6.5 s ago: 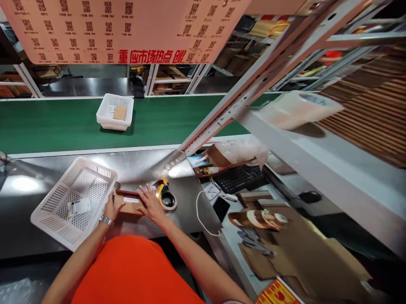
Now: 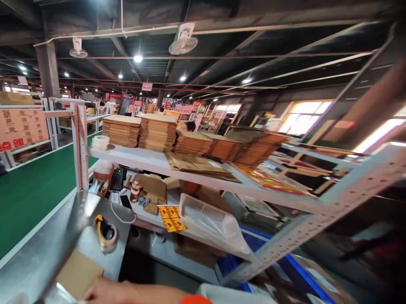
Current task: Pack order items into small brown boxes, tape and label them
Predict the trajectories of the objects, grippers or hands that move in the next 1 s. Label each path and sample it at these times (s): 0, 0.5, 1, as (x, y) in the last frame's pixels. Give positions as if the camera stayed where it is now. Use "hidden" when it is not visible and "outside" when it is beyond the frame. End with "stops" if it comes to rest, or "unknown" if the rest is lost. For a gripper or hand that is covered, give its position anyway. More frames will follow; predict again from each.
white shipping label: hidden (84, 271) (116, 258)

